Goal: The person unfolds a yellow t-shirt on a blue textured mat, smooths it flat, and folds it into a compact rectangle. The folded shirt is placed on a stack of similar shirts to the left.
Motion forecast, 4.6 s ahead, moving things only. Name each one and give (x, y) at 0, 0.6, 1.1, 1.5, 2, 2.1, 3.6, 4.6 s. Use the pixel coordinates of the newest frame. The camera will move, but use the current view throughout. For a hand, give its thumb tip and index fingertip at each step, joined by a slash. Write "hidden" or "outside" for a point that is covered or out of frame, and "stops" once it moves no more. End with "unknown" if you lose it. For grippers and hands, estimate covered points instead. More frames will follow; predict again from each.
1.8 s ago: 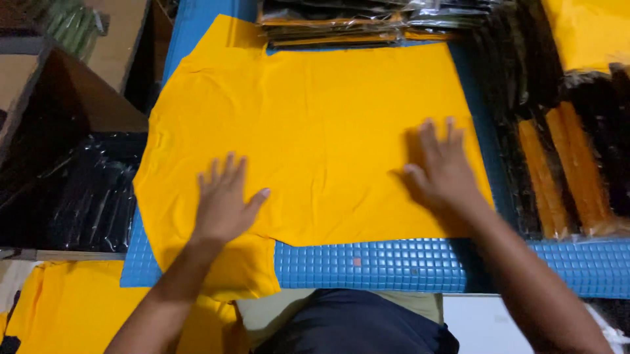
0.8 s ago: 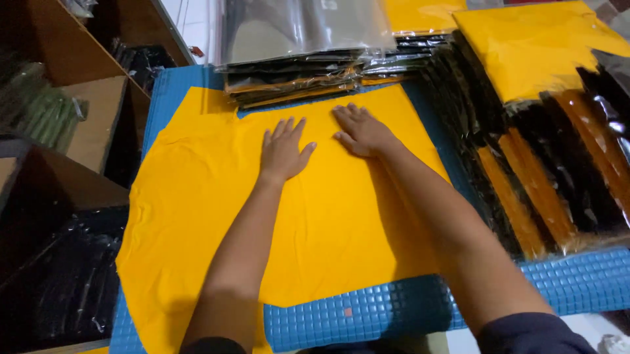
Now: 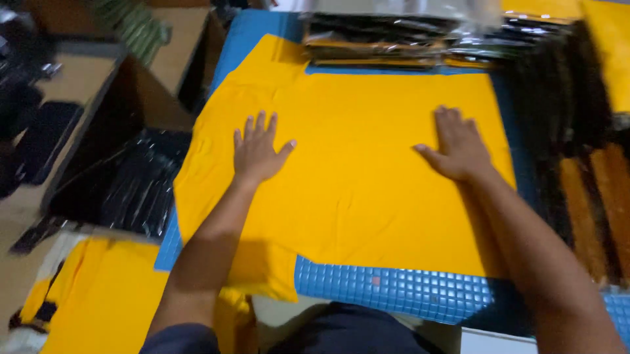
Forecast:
left hand: (293, 141)/(273, 117) (299, 112)/(288, 87) (281, 115)/(266, 88) (243, 176)/(219, 153) (277, 231)/(258, 197) (254, 228)/(231, 201) (236, 226)/(218, 201) (236, 290)/(211, 255)
right hand: (416, 145)/(437, 111) (434, 146)/(455, 112) (431, 146)/(453, 111) (432, 144)/(454, 113) (370, 234)/(378, 182) (379, 231)/(389, 181) (269, 269)/(251, 226) (296, 338)/(286, 328)

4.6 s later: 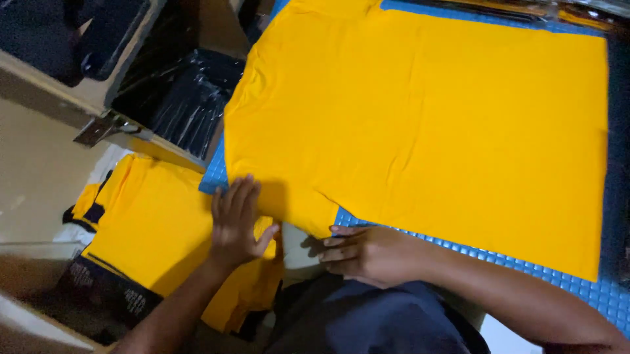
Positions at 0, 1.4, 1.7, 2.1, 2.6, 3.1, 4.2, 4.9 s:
yellow t-shirt: (406, 123) (402, 125) (401, 125) (394, 124) (402, 110) (400, 87) (401, 125) (404, 118)
left hand: (277, 226)/(258, 187) (287, 248)/(293, 240) (276, 227)/(250, 227) (256, 247)/(263, 234) (208, 148)/(227, 144) (294, 46)/(291, 57) (405, 141)/(396, 128) (420, 130)/(398, 128)
right hand: (337, 280)/(327, 269) (465, 244)/(452, 217) (486, 245)/(468, 214) (537, 231)/(529, 220) outside (591, 135)/(622, 110) (581, 201)/(593, 199) (600, 202)/(606, 188)

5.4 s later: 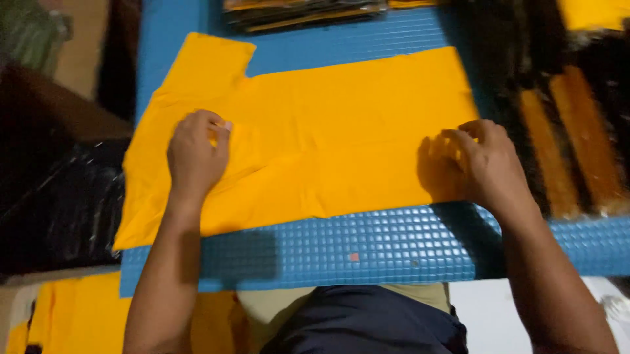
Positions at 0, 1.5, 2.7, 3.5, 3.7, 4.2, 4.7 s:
yellow t-shirt: (300, 145) (296, 149) (295, 147) (287, 154) (295, 153) (307, 148) (310, 153)
left hand: (226, 123)/(219, 126) (138, 210)/(126, 217) (215, 202)/(180, 175) (133, 225)/(127, 218) (131, 224)/(133, 218) (123, 236)/(131, 231) (131, 230)/(135, 237)
right hand: (448, 165)/(448, 129) (201, 136)/(172, 137) (303, 123)/(305, 82) (298, 152)/(301, 136) (274, 193)/(270, 155) (321, 197)/(329, 153) (338, 176)/(347, 160)

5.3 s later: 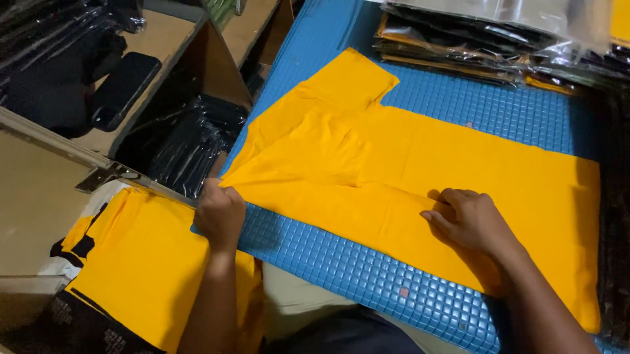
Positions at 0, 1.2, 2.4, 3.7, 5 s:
yellow t-shirt: (404, 184) (396, 186) (382, 173) (397, 182) (406, 149)
left hand: (221, 190)/(222, 191) (249, 178)/(240, 167) (225, 181)/(224, 183) (265, 144)/(251, 147) (283, 128)/(282, 128)
right hand: (426, 213)/(439, 205) (428, 218)/(440, 201) (268, 113)/(275, 106) (501, 252)/(538, 242) (587, 243)/(588, 228)

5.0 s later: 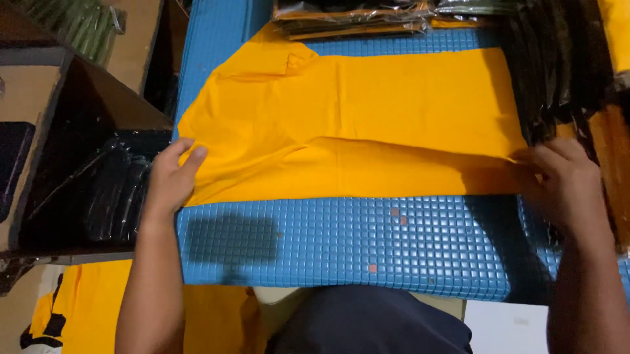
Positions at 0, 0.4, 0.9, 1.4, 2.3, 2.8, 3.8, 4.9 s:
yellow t-shirt: (340, 128) (344, 165) (343, 139) (340, 127) (348, 126) (346, 129) (343, 156) (325, 152)
left hand: (203, 149)/(205, 148) (196, 261)/(190, 264) (177, 156)/(190, 145) (312, 147)/(312, 135) (341, 138)/(317, 142) (332, 146)/(319, 138) (228, 137)/(219, 129) (185, 185)/(178, 193)
right hand: (521, 169)/(518, 156) (533, 260)/(520, 239) (515, 147)/(524, 151) (502, 164)/(506, 132) (519, 150)/(521, 136) (442, 180)/(451, 140) (274, 153)/(275, 121) (219, 129)/(227, 123)

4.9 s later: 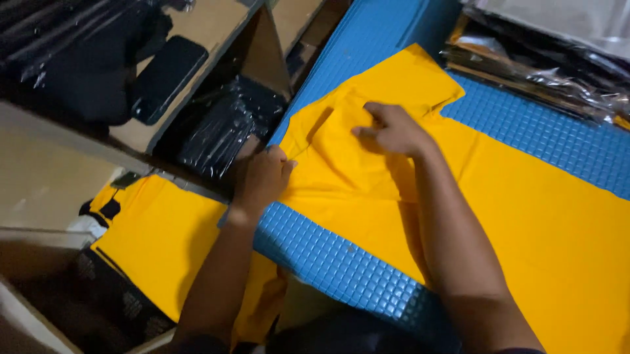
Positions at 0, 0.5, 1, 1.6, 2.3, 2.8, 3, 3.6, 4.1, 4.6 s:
left hand: (295, 163)/(284, 166) (294, 155)/(281, 165) (296, 151)/(283, 157) (336, 182)/(322, 155) (276, 168)/(263, 160) (268, 170)/(258, 174) (280, 169)/(259, 171) (375, 221)/(345, 181) (311, 163)/(293, 142) (315, 149)/(295, 145)
right hand: (355, 129)/(363, 125) (372, 117)/(356, 105) (373, 128)/(359, 110) (376, 132)/(365, 108) (375, 135)/(368, 110) (376, 134)/(364, 106) (376, 133)/(364, 106) (374, 127)/(365, 100) (377, 123)/(370, 99) (379, 123)/(371, 99)

